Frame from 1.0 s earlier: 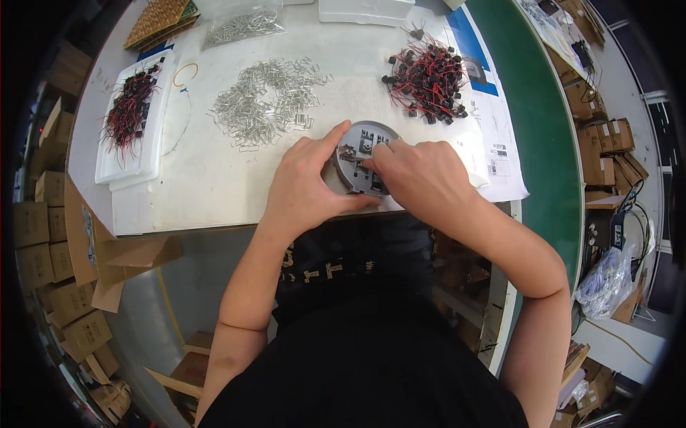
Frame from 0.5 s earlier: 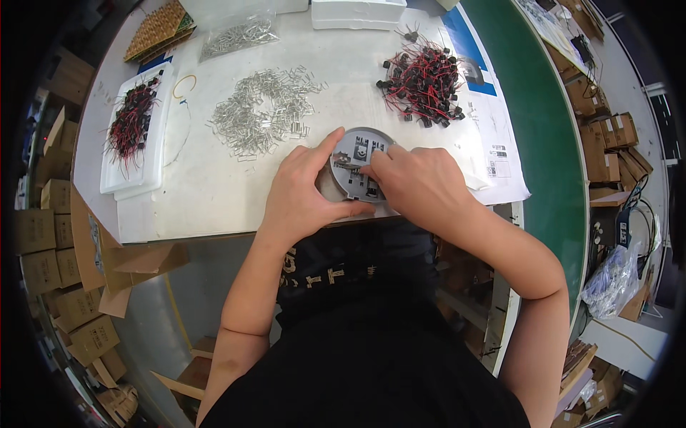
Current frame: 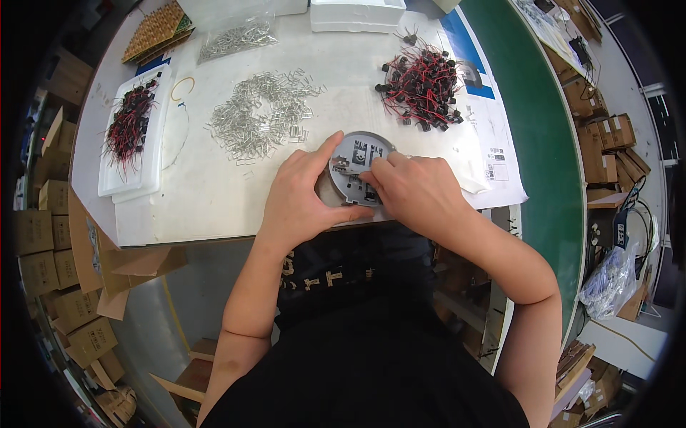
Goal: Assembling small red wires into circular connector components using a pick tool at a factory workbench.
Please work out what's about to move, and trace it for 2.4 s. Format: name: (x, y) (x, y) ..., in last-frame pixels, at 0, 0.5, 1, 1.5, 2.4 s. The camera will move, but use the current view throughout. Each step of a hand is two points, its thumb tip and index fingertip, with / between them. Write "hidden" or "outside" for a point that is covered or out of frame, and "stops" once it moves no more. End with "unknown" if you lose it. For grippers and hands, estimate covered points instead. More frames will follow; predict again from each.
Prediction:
round grey plastic housing: (360, 168) (364, 162) (387, 171) (562, 176) (584, 215)
thin metal pick tool: (353, 173) (356, 166) (338, 211) (578, 177) (466, 150)
left hand: (365, 215)/(338, 135) (362, 208)/(340, 127) (329, 169)/(333, 146) (320, 161)/(320, 155) (334, 160)/(331, 140)
right hand: (372, 180)/(387, 178) (376, 176)/(393, 177) (350, 195)/(357, 168) (579, 172)/(577, 174) (478, 159)/(473, 150)

